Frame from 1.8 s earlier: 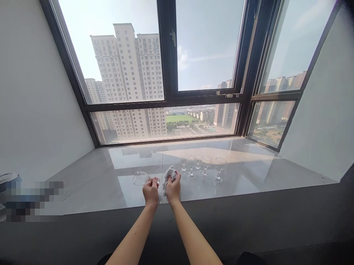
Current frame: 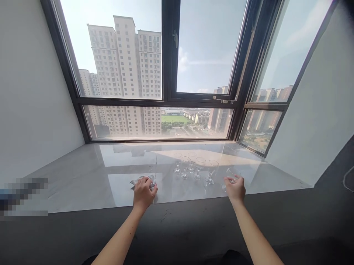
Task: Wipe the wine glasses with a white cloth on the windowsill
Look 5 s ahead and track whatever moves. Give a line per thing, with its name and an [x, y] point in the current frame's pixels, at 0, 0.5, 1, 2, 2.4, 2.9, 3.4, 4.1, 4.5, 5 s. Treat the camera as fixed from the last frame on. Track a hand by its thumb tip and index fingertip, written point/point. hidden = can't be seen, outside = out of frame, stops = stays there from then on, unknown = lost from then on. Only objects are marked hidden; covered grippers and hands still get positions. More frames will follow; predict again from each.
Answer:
white cloth: [144, 183] [144, 182] [156, 184] [158, 191] [152, 186] stops
clear wine glass: [231, 177] [226, 175] [223, 176] stops
clear wine glass: [185, 166] [185, 166] [186, 166] [165, 172] [151, 169] [143, 171] stops
clear wine glass: [178, 164] [178, 164] [178, 164] [178, 164] [178, 164] [176, 163] [164, 162] [145, 161] stops
clear wine glass: [191, 162] [191, 162] [191, 162] [191, 162] [191, 162] [191, 162] [191, 162] [191, 162] [191, 164] [175, 160]
left hand: [155, 184]/[153, 185] [154, 185]/[153, 185] [159, 186]/[153, 178] [158, 188]/[157, 187] [155, 189]/[155, 181] [154, 186]/[151, 180] [153, 187]/[150, 182] stops
right hand: [225, 176]/[234, 175] [220, 176]/[235, 171] [185, 174]/[195, 166] [165, 172]/[169, 163] [151, 176]/[154, 167] [172, 157]/[173, 149] [164, 160]/[165, 153] [152, 156]/[153, 149] [189, 160]/[190, 155] [175, 158]/[176, 151]

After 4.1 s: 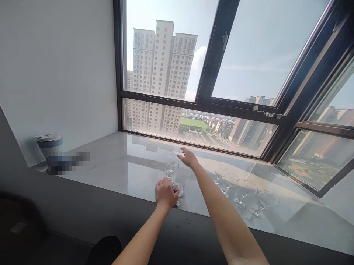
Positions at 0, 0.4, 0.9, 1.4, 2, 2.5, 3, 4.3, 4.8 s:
clear wine glass: [219, 175] [220, 176] [202, 167] [179, 160] stops
clear wine glass: [230, 183] [230, 183] [230, 183] [230, 183] [230, 183] [226, 186] [208, 166] [154, 167] [153, 167]
right hand: [180, 156]/[181, 149] [218, 171]/[220, 166] [202, 164]/[204, 157] [180, 155]/[183, 149] [188, 158]/[186, 151] [230, 182]/[225, 175] [212, 161]/[211, 153] [152, 164]/[153, 157] [211, 158]/[215, 154]

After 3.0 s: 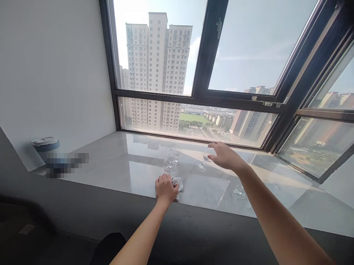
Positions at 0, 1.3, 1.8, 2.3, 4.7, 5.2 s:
clear wine glass: [205, 160] [151, 164] stops
clear wine glass: [242, 187] [242, 187] [242, 187] [239, 184] [136, 169] [136, 169]
right hand: [209, 155]/[208, 147] [149, 161]/[150, 155] [208, 152]/[212, 148] [231, 177]/[232, 171] [146, 160]/[146, 150] [246, 174]/[252, 169]

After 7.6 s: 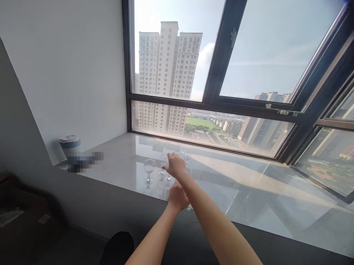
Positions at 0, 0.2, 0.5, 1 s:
right hand: [164, 166]/[168, 159] [174, 160]/[175, 157] [195, 190]/[194, 184] [187, 201]/[191, 183]

